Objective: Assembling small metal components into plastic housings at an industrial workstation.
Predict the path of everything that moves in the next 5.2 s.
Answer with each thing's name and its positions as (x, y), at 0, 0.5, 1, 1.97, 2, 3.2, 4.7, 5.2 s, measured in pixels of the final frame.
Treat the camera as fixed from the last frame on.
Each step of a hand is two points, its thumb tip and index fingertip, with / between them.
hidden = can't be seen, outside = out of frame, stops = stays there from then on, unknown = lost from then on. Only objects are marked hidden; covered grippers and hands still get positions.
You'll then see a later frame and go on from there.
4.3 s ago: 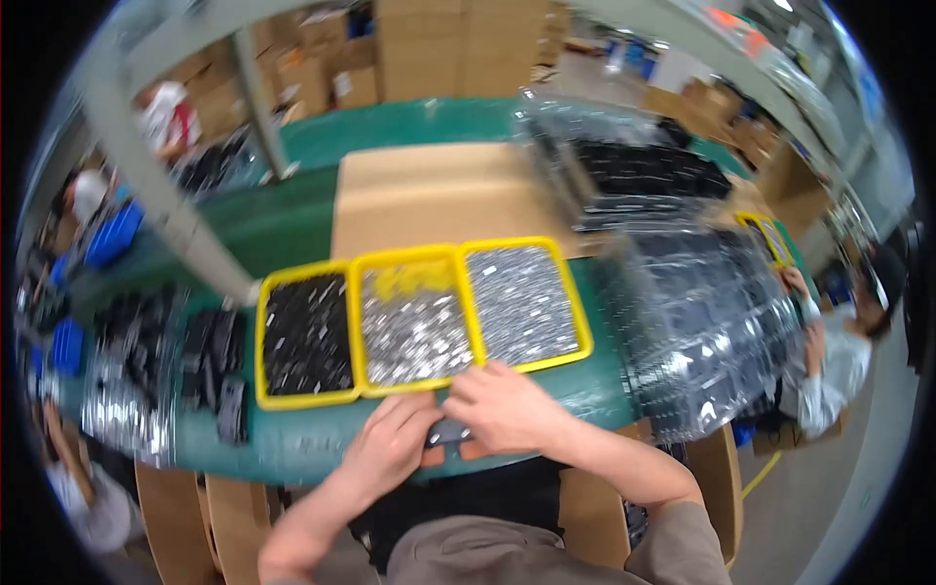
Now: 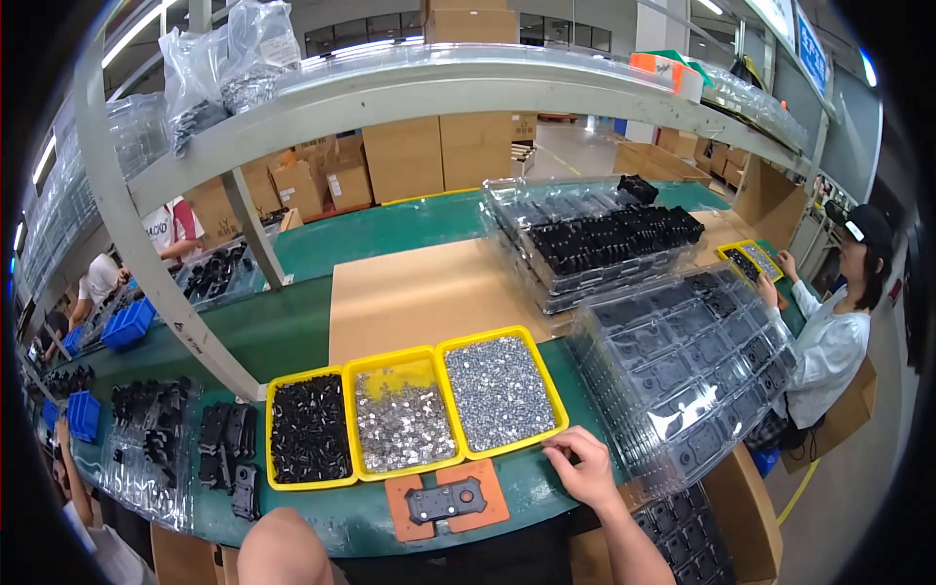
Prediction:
black plastic housing with metal inserts: (445, 500) (445, 500) (445, 500) (449, 489) (449, 489) (445, 490) (418, 508) (404, 487)
right hand: (548, 452)/(546, 446) (558, 450)/(555, 444) (548, 468)/(539, 460) (479, 505)/(478, 499) (478, 505)/(479, 499) (477, 504)/(477, 501) (427, 491)/(427, 480) (421, 509)/(427, 500)

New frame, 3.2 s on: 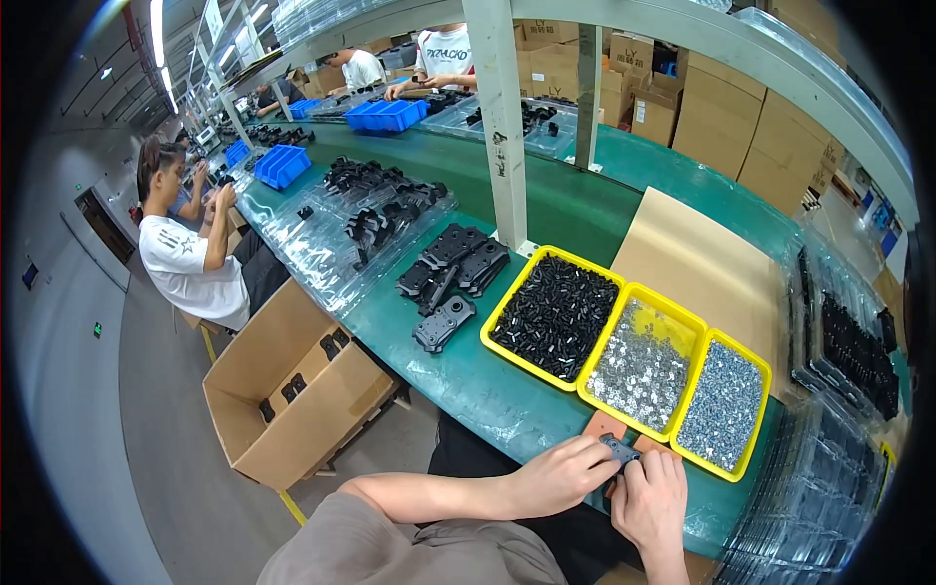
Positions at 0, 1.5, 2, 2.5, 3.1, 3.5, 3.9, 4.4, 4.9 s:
black plastic housing with metal inserts: (620, 452) (581, 448) (587, 421) (584, 423) (605, 453) (639, 475) (590, 357) (431, 233) hidden
left hand: (598, 476)/(615, 463) (585, 436)/(603, 436) (560, 427)/(575, 426) (551, 435)/(574, 431) (569, 454)/(617, 424) (599, 474)/(646, 442) (556, 378)/(579, 330) (440, 236)/(430, 210) (518, 270)/(632, 125)
right hand: (623, 482)/(628, 479) (593, 437)/(601, 428) (586, 452)/(595, 447) (577, 451)/(587, 443) (587, 479)/(650, 427) (600, 500)/(656, 447) (597, 498)/(667, 442) (596, 502)/(666, 446) (769, 537)/(797, 501)

